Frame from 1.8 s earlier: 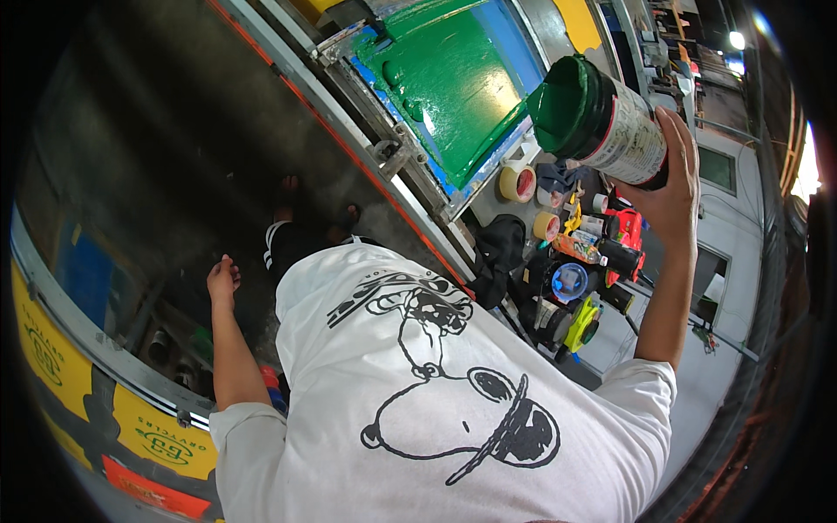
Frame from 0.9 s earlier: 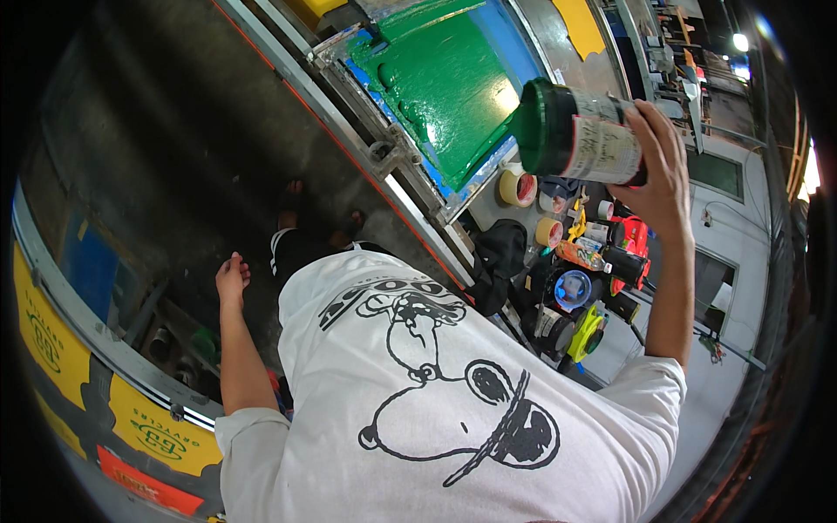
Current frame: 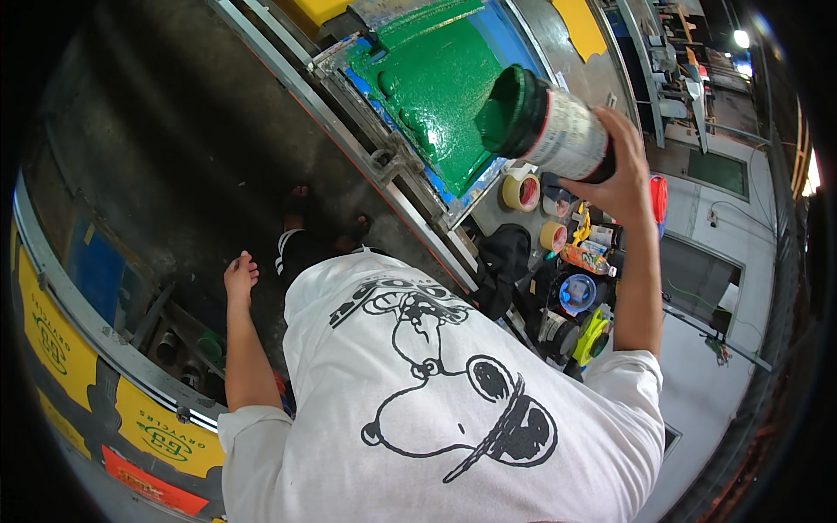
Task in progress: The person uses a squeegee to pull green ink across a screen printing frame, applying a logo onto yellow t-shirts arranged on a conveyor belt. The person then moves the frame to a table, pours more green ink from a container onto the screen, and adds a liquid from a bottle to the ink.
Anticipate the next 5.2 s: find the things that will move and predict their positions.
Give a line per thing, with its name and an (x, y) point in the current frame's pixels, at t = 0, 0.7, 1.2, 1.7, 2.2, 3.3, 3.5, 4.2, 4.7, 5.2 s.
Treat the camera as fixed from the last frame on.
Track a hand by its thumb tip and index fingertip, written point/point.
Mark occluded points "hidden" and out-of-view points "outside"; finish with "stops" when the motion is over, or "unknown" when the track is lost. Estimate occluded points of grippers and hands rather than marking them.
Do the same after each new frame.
black jar of green ink: (549, 127) (485, 86) (514, 136) (555, 152) (473, 128) (511, 113) (543, 129) (517, 180) (610, 342) (615, 318)
left hand: (245, 252)/(250, 258) (243, 287)/(250, 294) (239, 247)/(244, 254) (244, 269)/(248, 277) (238, 274)/(243, 280) (236, 283)/(242, 291) (240, 260)/(245, 269) (278, 179)/(284, 179) (498, 239)/(486, 239) (494, 270)/(483, 268)
right hand: (572, 177)/(596, 109) (522, 114)/(504, 50) (559, 168)/(547, 106) (588, 193)/(595, 127) (510, 153)/(500, 94) (532, 160)/(551, 95) (561, 167)/(571, 133) (539, 241)/(511, 185) (588, 379)/(604, 341) (605, 315)/(612, 317)

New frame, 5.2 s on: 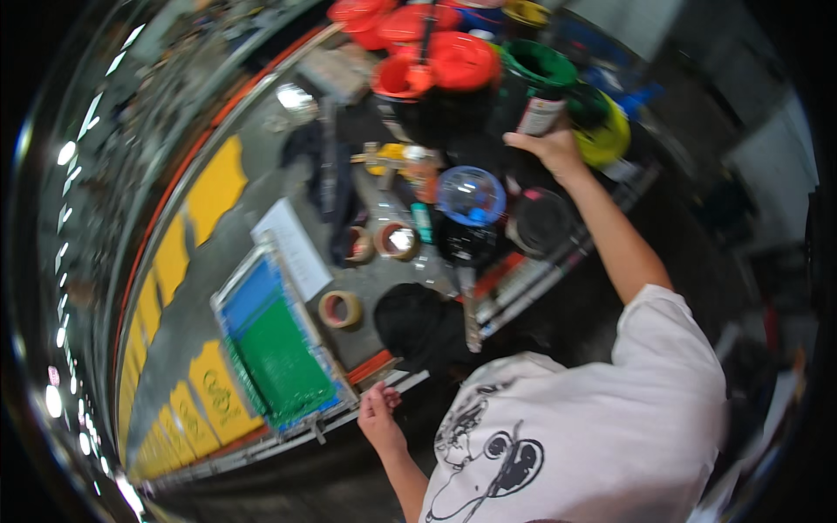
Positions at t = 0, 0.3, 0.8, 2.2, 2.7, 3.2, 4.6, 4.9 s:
black jar of green ink: (532, 92) (496, 91) (490, 111) (556, 135) (545, 135) stops
left hand: (373, 390)/(384, 384) (389, 395)/(398, 387) (400, 385)/(408, 377) (392, 400)/(402, 394) (397, 395)/(405, 388) (391, 399)/(403, 398) (285, 463)/(334, 478) (343, 422)/(374, 434)
right hand: (512, 138)/(528, 102) (495, 132)/(509, 97) (491, 153)/(497, 126) (542, 164)/(565, 129) (540, 168)/(562, 144) (598, 197)/(589, 198) (450, 442)/(460, 444) (561, 368)/(562, 365)

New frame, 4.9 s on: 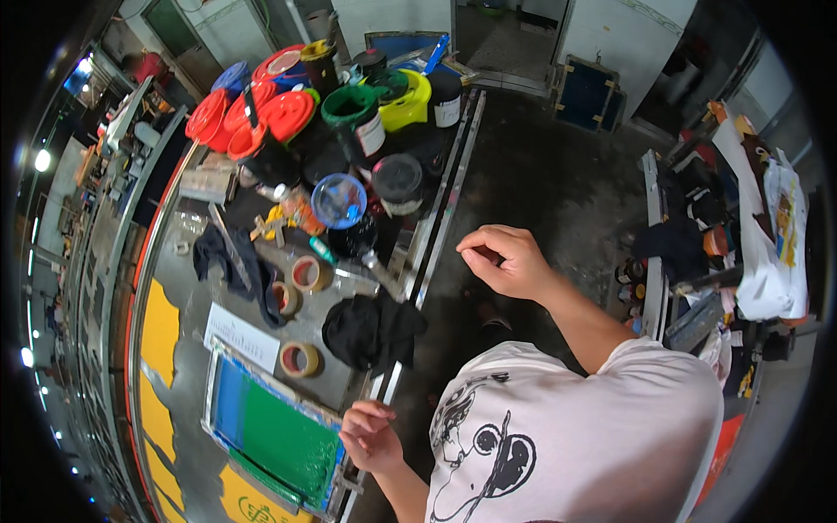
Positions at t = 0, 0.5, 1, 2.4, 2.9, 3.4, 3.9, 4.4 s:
translucent light blue pump bottle: hidden (356, 78) (356, 78) outside (404, 335) (346, 439) (331, 425) (310, 450)
left hand: (332, 432)/(372, 431) (336, 391)/(360, 387) (387, 368)/(413, 360) (459, 103)/(412, 105) (466, 321)/(422, 341) (374, 437)/(354, 441) (283, 481)/(270, 475) (275, 475)/(273, 468)
right hand: (466, 255)/(464, 252) (467, 75)/(465, 79) (379, 69)/(371, 63) outside (417, 328)/(354, 319) (411, 448)/(348, 439) (361, 429)/(318, 422) (345, 446)/(311, 428)

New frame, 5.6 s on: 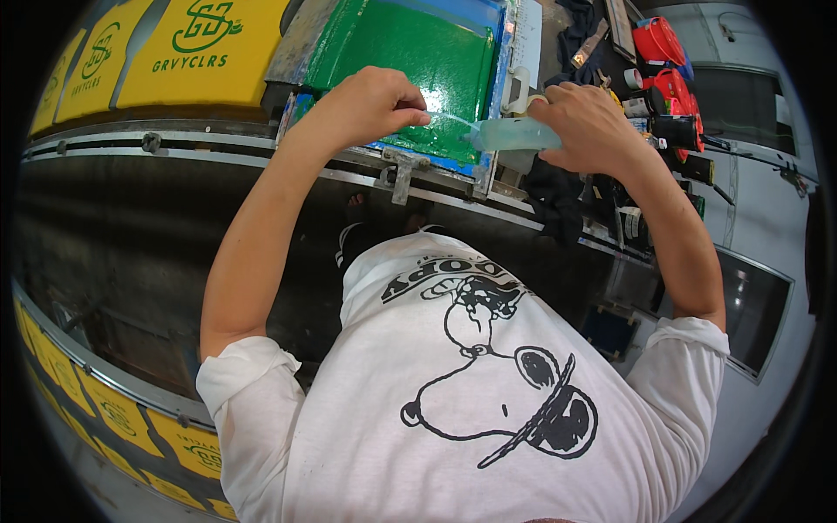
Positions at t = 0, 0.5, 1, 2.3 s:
translucent light blue pump bottle: (515, 135) (487, 109) (483, 105) (559, 181)
left hand: (423, 118)/(416, 109) (386, 104)/(377, 94) (388, 87)/(378, 79) (586, 101)/(573, 90)
right hand: (550, 148)/(539, 112) (524, 120)/(515, 88) (518, 129)/(510, 87) (542, 208)/(545, 169)

